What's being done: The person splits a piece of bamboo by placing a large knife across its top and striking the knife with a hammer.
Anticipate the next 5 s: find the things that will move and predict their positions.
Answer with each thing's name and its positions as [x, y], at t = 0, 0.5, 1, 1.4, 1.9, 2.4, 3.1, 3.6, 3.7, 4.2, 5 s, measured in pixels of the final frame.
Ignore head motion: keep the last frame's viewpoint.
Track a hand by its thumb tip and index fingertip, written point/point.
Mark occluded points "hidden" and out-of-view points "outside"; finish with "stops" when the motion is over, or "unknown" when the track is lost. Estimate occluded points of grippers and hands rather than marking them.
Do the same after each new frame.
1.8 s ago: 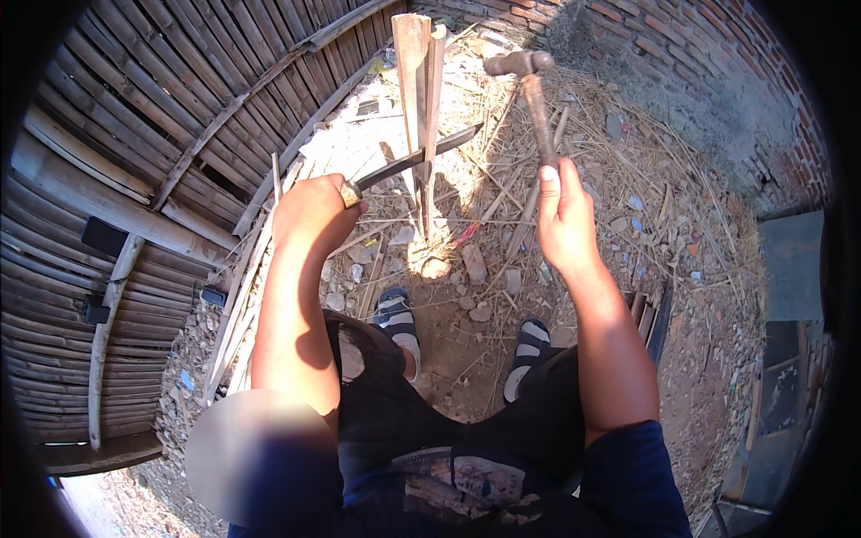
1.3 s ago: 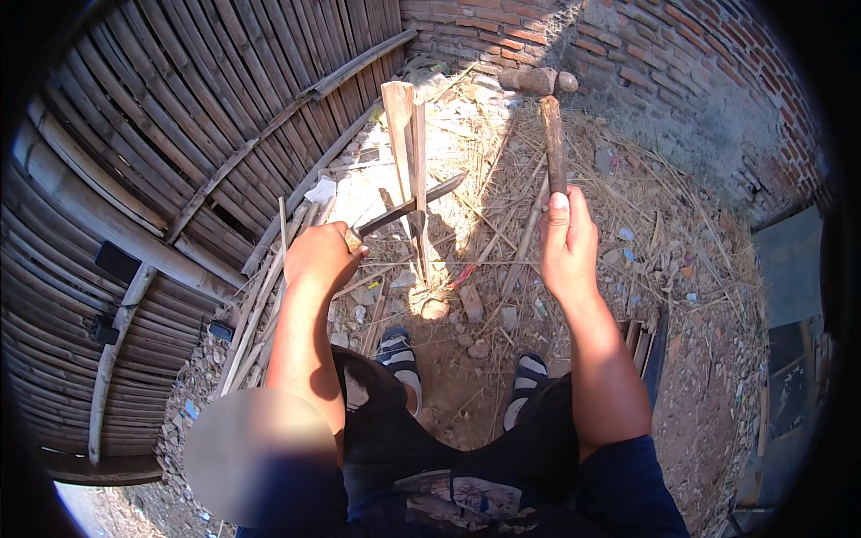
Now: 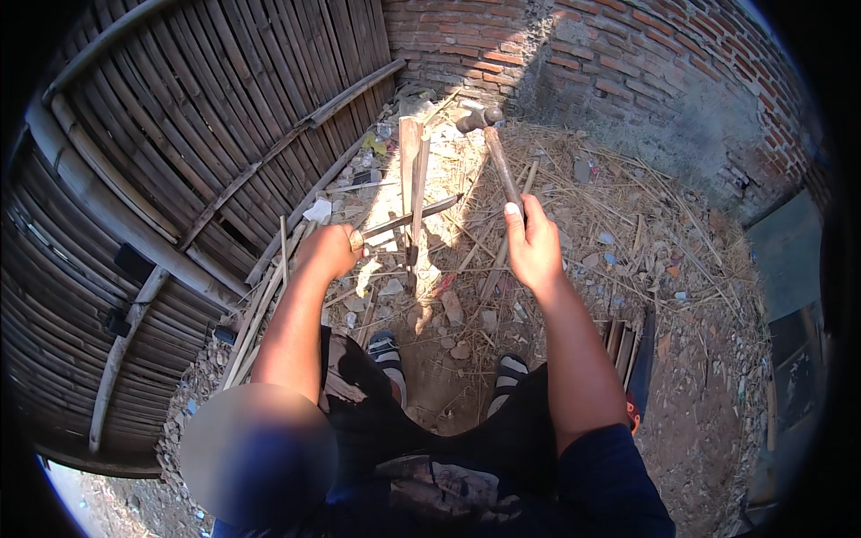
large knife: [402, 221] [400, 215] [392, 216] [391, 219] [389, 218] [387, 219] [386, 219] [386, 222] [388, 220] [384, 221] [381, 224]
hammer with wooden handle: [502, 165] [499, 163] [487, 168] [482, 163] [478, 157] [470, 160] [464, 179] [491, 151] [459, 190] [487, 157] [441, 214]
partly split bamboo piece: [413, 192] [409, 192] [402, 191] [402, 189] [400, 188] [399, 190] [397, 190] [398, 189] [401, 189] [394, 190] [390, 189]
left hand: [366, 255]/[349, 244] [363, 250]/[353, 244] [363, 253]/[347, 249] [360, 256]/[342, 251] [360, 255]/[341, 251] stops
right hand: [503, 212]/[509, 210] [499, 211]/[507, 213] [486, 213]/[495, 218] [486, 205]/[489, 215] [479, 202]/[483, 216] [477, 200]/[483, 216] [466, 214]/[475, 222] [482, 200]/[485, 215] [467, 219]/[474, 233] [471, 208]/[479, 218] [453, 237]/[468, 245]

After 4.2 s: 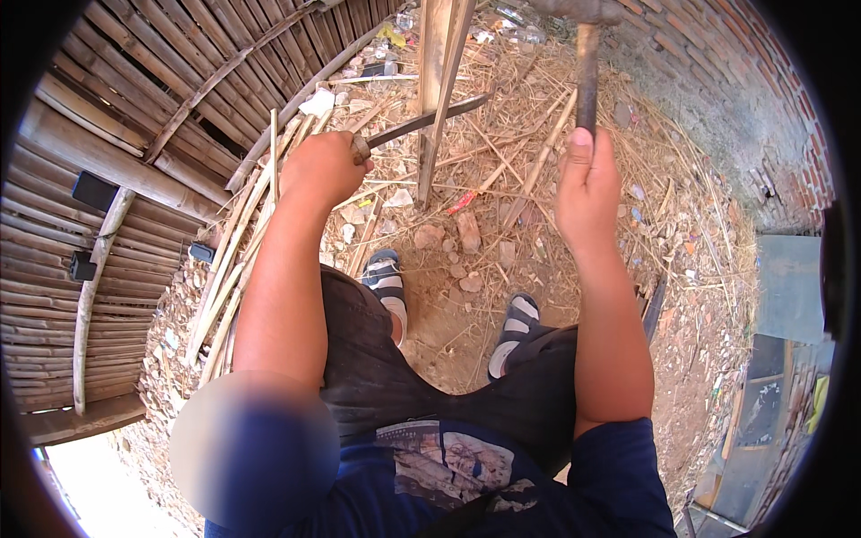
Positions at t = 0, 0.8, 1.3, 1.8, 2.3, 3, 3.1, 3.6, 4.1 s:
large knife: [416, 124] [411, 127] [415, 126] [416, 123] [435, 126] [433, 127] [429, 127] [423, 131] [418, 132]
hammer with wooden handle: [587, 78] [497, 129] [499, 133] [561, 84] [594, 70] [515, 131] [522, 118] [516, 120] [501, 130]
partly split bamboo piece: [436, 86] [431, 84] [436, 83] [433, 86] [457, 89] [450, 84] [448, 83] [441, 81] [433, 83]
left hand: [366, 168]/[340, 162] [366, 168]/[343, 161] [369, 165]/[346, 158] [368, 166]/[345, 161] [390, 171]/[368, 165] [387, 172]/[364, 166] [383, 172]/[361, 166] [379, 174]/[357, 170] [376, 177]/[353, 171]
right hand: [555, 137]/[553, 149] [511, 162]/[523, 175] [521, 157]/[526, 172] [541, 138]/[541, 155] [574, 120]/[558, 141] [522, 165]/[532, 181] [535, 150]/[539, 169] [529, 150]/[533, 168] [513, 156]/[520, 175]

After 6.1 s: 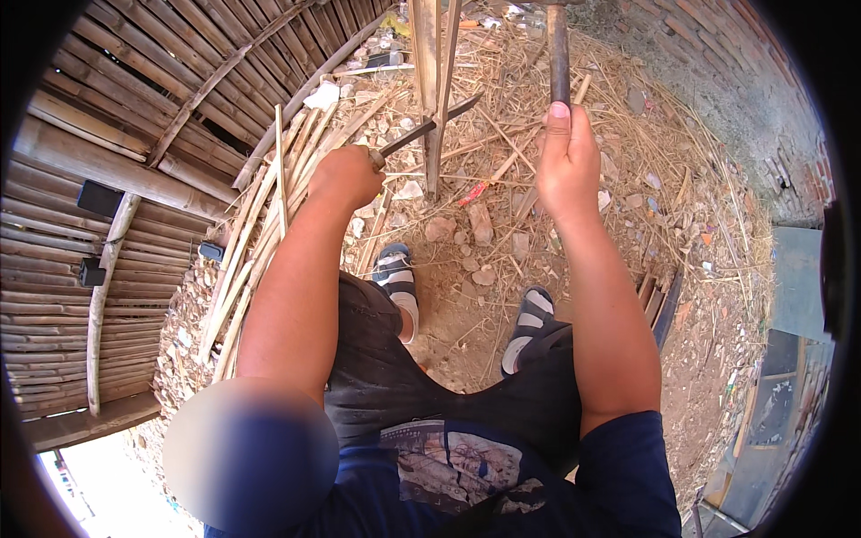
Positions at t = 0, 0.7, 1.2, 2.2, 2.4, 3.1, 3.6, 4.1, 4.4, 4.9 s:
hammer with wooden handle: [558, 56] [527, 91] [541, 66] [536, 65] [481, 140] [487, 137] [471, 150] [523, 79] [469, 147] [468, 141]
right hand: [546, 109]/[540, 126] [514, 137]/[517, 158] [533, 111]/[533, 131] [532, 109]/[529, 129] [494, 163]/[503, 183] [495, 159]/[505, 179] [479, 168]/[492, 179] [510, 118]/[513, 132] [476, 162]/[485, 181] [476, 167]/[487, 184]

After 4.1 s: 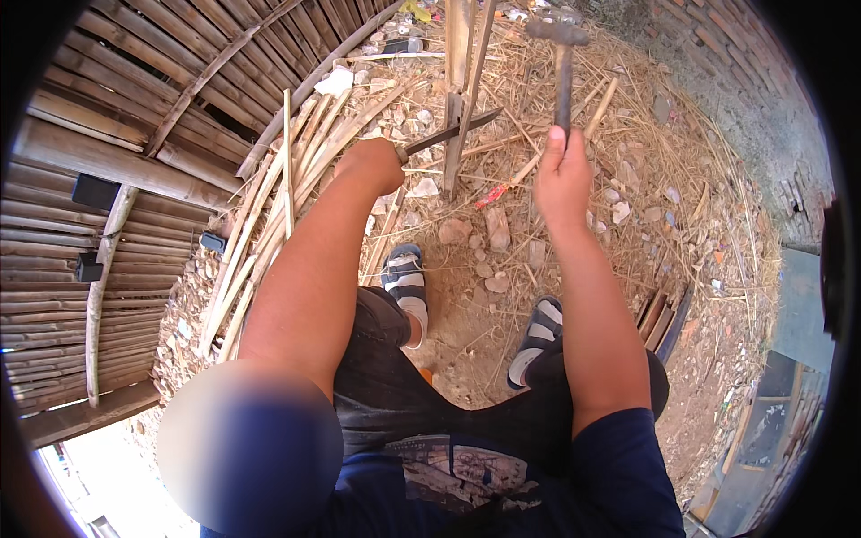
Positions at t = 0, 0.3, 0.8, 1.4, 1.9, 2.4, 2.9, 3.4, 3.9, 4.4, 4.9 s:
large knife: [445, 134] [447, 140] [438, 137] [443, 143] [445, 138] [444, 138] [445, 147] [440, 151] [440, 146] [439, 150] [437, 157]
hammer with wooden handle: [564, 86] [496, 152] [496, 147] [490, 155] [566, 92] [553, 71] [510, 142] [497, 157] [521, 123] [553, 79] [526, 129]
partly split bamboo piece: [463, 77] [470, 75] [452, 76] [463, 78] [462, 81] [458, 81] [470, 83] [461, 84] [453, 84] [449, 85] [445, 84]
left hand: [394, 174]/[391, 167] [393, 177]/[390, 168] [401, 177]/[384, 168] [401, 180]/[387, 171] [405, 182]/[395, 174] [405, 181]/[392, 171] [410, 186]/[396, 177] [404, 189]/[391, 180] [398, 190]/[392, 182] [394, 193]/[394, 184] [389, 196]/[386, 189]
right hand: [547, 129]/[546, 142] [503, 170]/[510, 189] [503, 176]/[513, 193] [499, 178]/[510, 188] [556, 130]/[550, 143] [551, 113]/[545, 137] [518, 162]/[520, 183] [503, 181]/[511, 193] [520, 156]/[524, 178] [546, 117]/[538, 139] [529, 156]/[526, 177]

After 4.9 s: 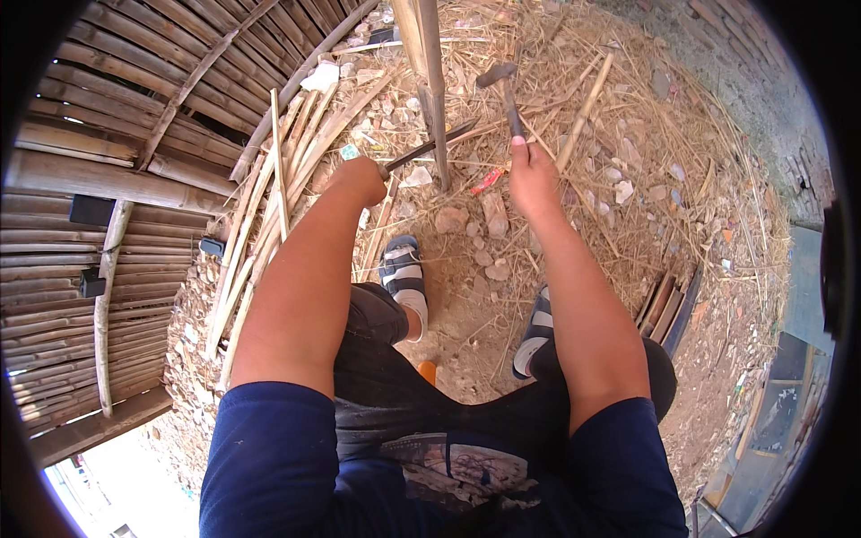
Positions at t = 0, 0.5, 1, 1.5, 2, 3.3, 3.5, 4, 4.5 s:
large knife: [425, 147] [417, 153] [424, 160] [428, 155] [432, 157] [446, 154] stops
hammer with wooden handle: [513, 110] [478, 148] [483, 162] [482, 152] [530, 102] [481, 152] [496, 114] [479, 138] [478, 145]
partly split bamboo piece: [428, 71] [405, 80] [416, 75] [434, 75] [446, 79] [471, 78] [469, 77] [467, 75] [476, 72]
left hand: [379, 190]/[376, 183] [366, 194]/[376, 187] [373, 196]/[378, 188] [375, 193]/[382, 185] [383, 190]/[388, 187] [425, 189]/[414, 188] [422, 189]/[414, 188] [417, 193]/[413, 189] [425, 193]/[419, 190]
right hand: [516, 139]/[517, 160] [490, 170]/[499, 185] [489, 181]/[498, 195] [489, 174]/[501, 187] [520, 135]/[516, 150] [488, 179]/[494, 195] [500, 152]/[498, 172] [486, 172]/[489, 183] [485, 176]/[487, 185]

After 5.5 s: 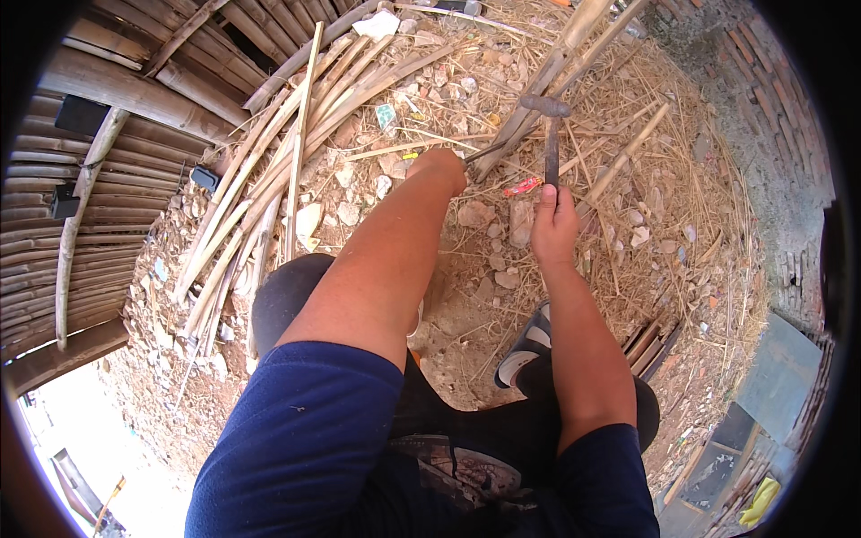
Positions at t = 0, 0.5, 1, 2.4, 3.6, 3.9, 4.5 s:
hammer with wooden handle: [552, 149] [532, 153] [548, 152] [535, 168] [534, 170] [529, 179] [601, 139]
partly split bamboo piece: [552, 81] [563, 88] [534, 81] [541, 85] [548, 89] [543, 88] [550, 93]
left hand: [459, 179]/[452, 174] [460, 183]/[454, 177] [454, 175]/[449, 171] [452, 178]/[452, 173] [450, 186]/[454, 181] [448, 188]/[448, 182] [440, 180]/[440, 175]
right hand: [546, 187]/[543, 191] [531, 185]/[529, 195] [546, 187]/[541, 195] [530, 199]/[536, 207] [528, 203]/[530, 215] [535, 208]/[531, 222] [583, 169]/[572, 181]

